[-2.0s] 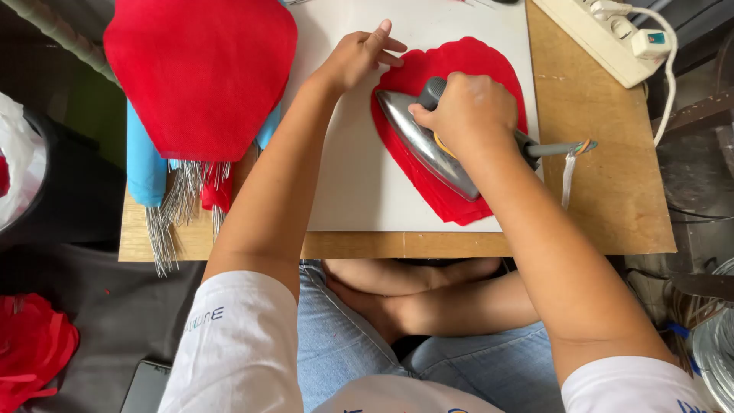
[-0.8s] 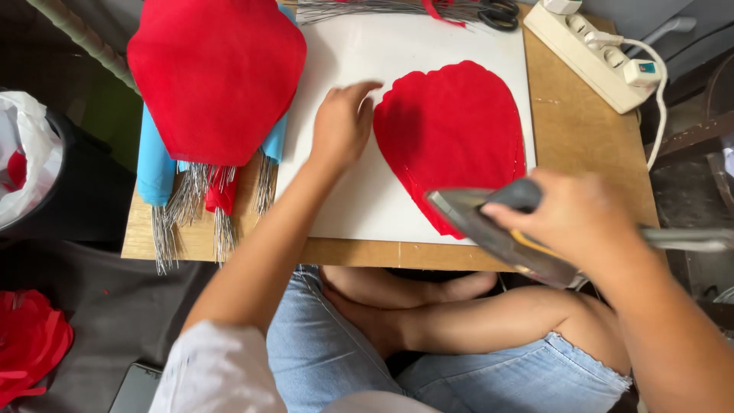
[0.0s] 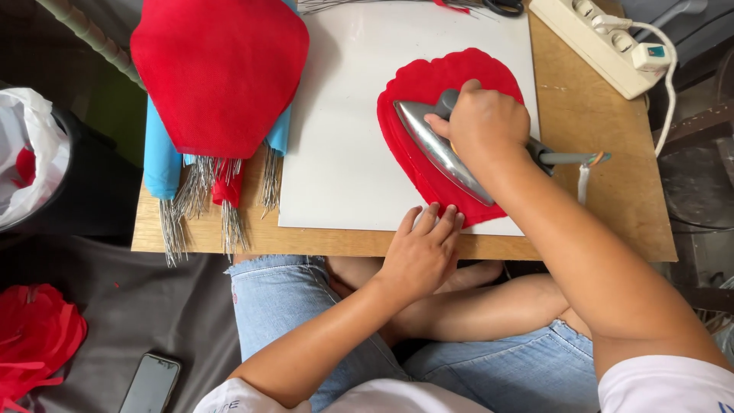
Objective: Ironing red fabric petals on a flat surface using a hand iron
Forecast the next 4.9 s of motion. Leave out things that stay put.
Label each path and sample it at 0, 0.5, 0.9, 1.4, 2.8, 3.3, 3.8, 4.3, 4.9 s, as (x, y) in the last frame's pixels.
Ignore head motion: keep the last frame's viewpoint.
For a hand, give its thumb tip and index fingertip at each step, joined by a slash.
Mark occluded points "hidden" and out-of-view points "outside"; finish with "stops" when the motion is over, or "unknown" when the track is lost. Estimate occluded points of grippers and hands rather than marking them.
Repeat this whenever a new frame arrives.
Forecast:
gray and chrome clothes iron: (468, 147) (459, 143) (463, 143) (448, 87) (445, 114) (431, 55) (468, 122) (483, 157) (485, 175)
thin stack of red fabric petals: (452, 135) (452, 135) (452, 135) (452, 135) (452, 135) (452, 135) (452, 135) (452, 135) (467, 135)
left hand: (455, 252)/(461, 214) (455, 251)/(457, 213) (454, 255)/(455, 214) (452, 263)/(456, 216) (448, 270)/(456, 213) (449, 259)/(451, 202) (451, 263)/(450, 204) (408, 35)/(432, 20) (439, 56)/(437, 72)
right hand: (432, 119)/(475, 108) (427, 112)/(471, 101) (428, 117)/(471, 106) (416, 58)/(467, 36) (411, 103)/(441, 76) (392, 48)/(431, 11) (433, 94)/(484, 76) (446, 132)/(492, 123) (451, 156)/(491, 146)

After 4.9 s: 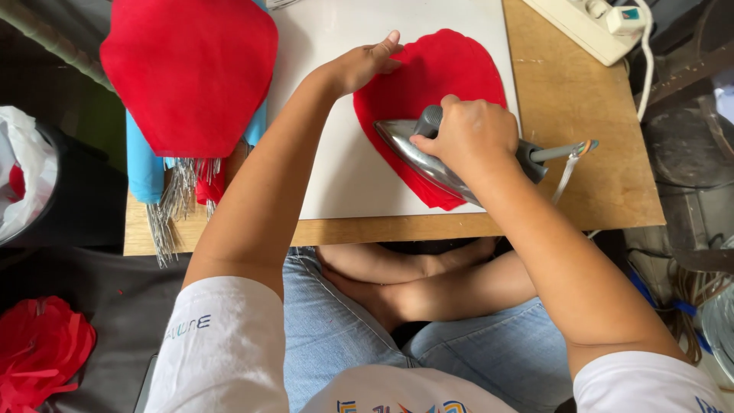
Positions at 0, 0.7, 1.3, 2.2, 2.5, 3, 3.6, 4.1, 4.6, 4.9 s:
gray and chrome clothes iron: (453, 155) (534, 211) (580, 116) (477, 96) (468, 98) (592, 135) (579, 105) (515, 121) (482, 97) (486, 92)
thin stack of red fabric petals: (434, 115) (443, 115) (428, 111) (431, 111) (431, 111) (426, 113) (440, 119) (425, 144) (433, 132) (433, 132)
left hand: (393, 34)/(400, 53) (415, 93)/(405, 71) (465, 128)/(453, 83) (466, 223)/(445, 174) (459, 221)/(443, 175) (467, 150)/(448, 98) (500, 194)/(484, 163) (467, 167)/(444, 126) (455, 166)/(423, 112) (455, 169)/(424, 115)
right hand: (417, 137)/(457, 124) (504, 212)/(527, 175) (558, 83)/(598, 79) (454, 78)/(488, 70) (445, 74)/(480, 65) (576, 94)/(617, 107) (576, 61)/(616, 80) (497, 86)/(530, 96) (463, 69)/(500, 64) (466, 61)/(502, 60)

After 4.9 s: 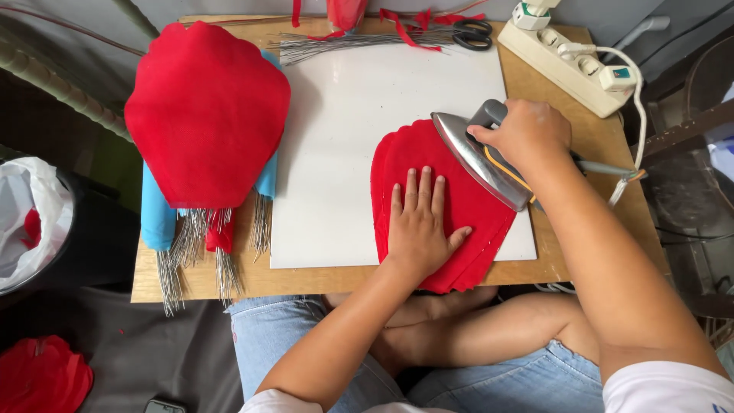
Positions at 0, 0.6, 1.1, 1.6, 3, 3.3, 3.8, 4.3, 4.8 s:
gray and chrome clothes iron: (493, 157) (568, 188) (505, 196) (517, 170) (499, 177) (508, 198) (481, 158) (501, 202) (477, 153)
left hand: (469, 229)/(438, 178) (468, 230)/(437, 178) (460, 224)/(427, 172) (470, 229)/(427, 178) (462, 203)/(430, 161) (455, 204)/(430, 164) (450, 195)/(423, 160) (446, 200)/(425, 162) (454, 196)/(422, 157)
right hand: (474, 131)/(506, 129) (557, 156)/(592, 158) (489, 176)/(515, 163) (501, 148)/(531, 137) (487, 146)/(516, 141) (494, 170)/(523, 165) (464, 126)/(501, 124) (489, 174)/(517, 168) (458, 122)/(494, 118)

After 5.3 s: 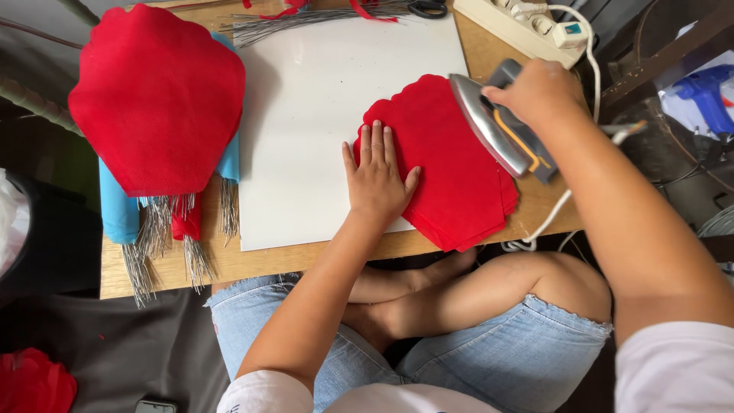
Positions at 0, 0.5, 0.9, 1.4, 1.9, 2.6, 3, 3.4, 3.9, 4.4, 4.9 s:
gray and chrome clothes iron: (502, 124) (515, 121) (442, 122) (524, 147) (438, 153) (442, 136) (493, 159) (454, 164) (457, 126) (412, 156) (413, 147)
thin stack of red fabric petals: (437, 161) (371, 155) (358, 155) (381, 164) (383, 167) (383, 167) (383, 167) (383, 167) (388, 173) (389, 159) (389, 165)
left hand: (419, 165)/(384, 130) (359, 125)/(361, 92) (396, 165)/(359, 125) (401, 204)/(391, 146) (395, 175)/(352, 133) (391, 174)/(348, 135) (395, 179)/(353, 139) (394, 179)/(353, 140) (382, 215)/(340, 168) (398, 202)/(349, 160) (398, 205)/(348, 161)
right hand: (488, 89)/(527, 97) (502, 88)/(538, 95) (419, 95)/(450, 89) (501, 117)/(539, 112) (418, 126)/(444, 117) (424, 107)/(450, 101) (467, 132)/(497, 127) (433, 138)/(463, 128) (434, 98)/(475, 94) (393, 134)/(425, 119) (389, 122)/(416, 112)

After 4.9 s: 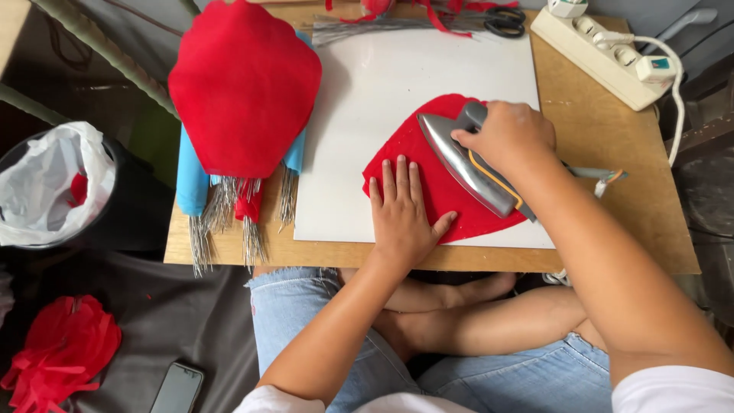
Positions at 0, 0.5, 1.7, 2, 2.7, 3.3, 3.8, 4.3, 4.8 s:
gray and chrome clothes iron: (479, 161) (526, 136) (486, 184) (513, 145) (494, 152) (577, 171) (645, 197) (565, 179) (514, 170)
thin stack of red fabric petals: (454, 172) (454, 172) (454, 172) (454, 172) (457, 178) (466, 184) (466, 210) (459, 182) (460, 183)
left hand: (456, 216)/(412, 165) (456, 221)/(414, 171) (455, 220)/(412, 171) (456, 218)/(411, 168) (454, 219)/(419, 172) (457, 225)/(422, 177) (476, 230)/(476, 180) (441, 145)/(423, 110) (443, 165)/(436, 135)
right hand: (460, 133)/(488, 126) (510, 103)/(549, 102) (470, 159)/(500, 147) (492, 114)/(529, 107) (472, 123)/(514, 121) (558, 137)/(602, 146) (636, 159)/(681, 177) (555, 145)/(597, 148) (498, 138)/(540, 138)

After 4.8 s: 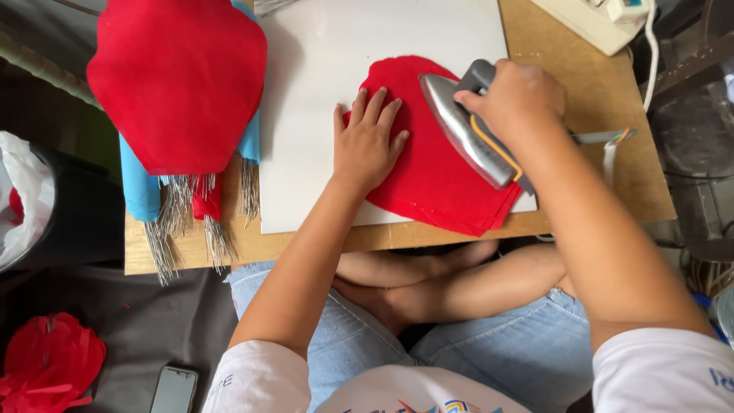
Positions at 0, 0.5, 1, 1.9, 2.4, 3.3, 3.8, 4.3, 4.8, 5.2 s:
gray and chrome clothes iron: (479, 128) (532, 183) (454, 185) (515, 224) (487, 160) (546, 189) (467, 84) (490, 92) (588, 120) (599, 115)
thin stack of red fabric petals: (431, 146) (431, 146) (431, 146) (431, 146) (406, 129) (408, 125) (400, 109) (410, 124) stops
left hand: (404, 131)/(393, 99) (396, 127)/(398, 102) (400, 127)/(402, 97) (401, 123)/(400, 94) (392, 99)/(391, 66) (392, 124)/(370, 81) (422, 145)/(378, 97) (432, 154)/(388, 107) (428, 152)/(389, 108) (379, 148)/(384, 140)
right hand: (459, 95)/(503, 90) (509, 175)/(542, 149) (428, 192)/(458, 167) (499, 240)/(517, 221) (450, 156)/(486, 135) (515, 175)/(550, 160) (448, 50)/(492, 51) (467, 56)/(513, 56) (569, 81)/(619, 92) (489, 140)/(494, 127)

